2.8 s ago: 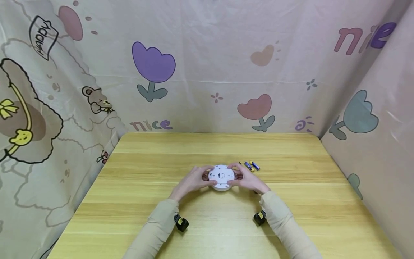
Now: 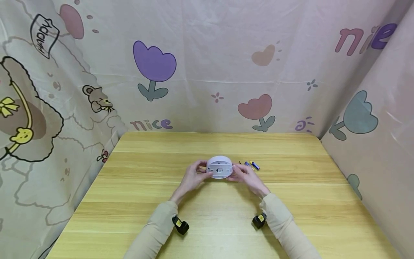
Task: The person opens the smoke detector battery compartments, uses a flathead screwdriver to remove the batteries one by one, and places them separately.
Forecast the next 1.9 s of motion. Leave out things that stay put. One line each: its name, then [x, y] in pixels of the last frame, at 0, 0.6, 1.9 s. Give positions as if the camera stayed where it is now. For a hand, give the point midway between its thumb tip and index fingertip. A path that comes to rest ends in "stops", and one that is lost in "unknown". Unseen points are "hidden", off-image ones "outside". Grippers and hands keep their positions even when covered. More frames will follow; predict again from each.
right hand: [226, 167] [224, 170] [223, 177]

